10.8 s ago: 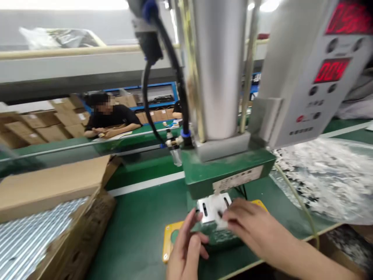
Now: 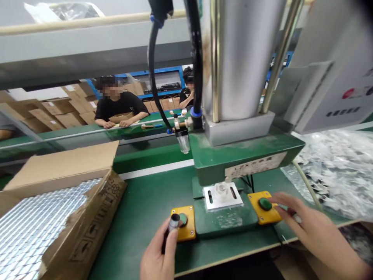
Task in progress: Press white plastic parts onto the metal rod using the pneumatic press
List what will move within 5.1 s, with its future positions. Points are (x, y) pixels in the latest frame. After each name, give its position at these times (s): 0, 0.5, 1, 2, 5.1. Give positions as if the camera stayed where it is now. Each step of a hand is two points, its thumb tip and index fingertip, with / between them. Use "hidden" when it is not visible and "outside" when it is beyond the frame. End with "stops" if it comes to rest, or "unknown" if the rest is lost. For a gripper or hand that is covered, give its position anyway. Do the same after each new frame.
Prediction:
segmented metal rod: (171, 230) (182, 228) (193, 224) (221, 215) (174, 230)
white plastic part: (221, 191) (221, 191) (264, 201) (279, 200) hidden
left hand: (175, 229)/(173, 221) (182, 229)/(180, 219) unknown
right hand: (279, 213)/(274, 200) (269, 214)/(266, 206) (254, 196)/(249, 185) (273, 184)/(266, 187) (264, 208)/(259, 203)

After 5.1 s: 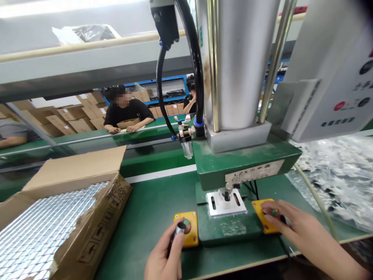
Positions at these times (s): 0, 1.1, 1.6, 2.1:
segmented metal rod: (177, 235) (223, 207) (213, 213) (204, 234)
white plastic part: (226, 198) (319, 227) hidden hidden
left hand: (184, 231)/(182, 222) (225, 182)/(234, 191) (212, 193)/(217, 203) (198, 208)/(207, 215)
right hand: (268, 216)/(263, 210) (306, 215)/(295, 206) (291, 159)/(290, 158) (298, 156)/(302, 161)

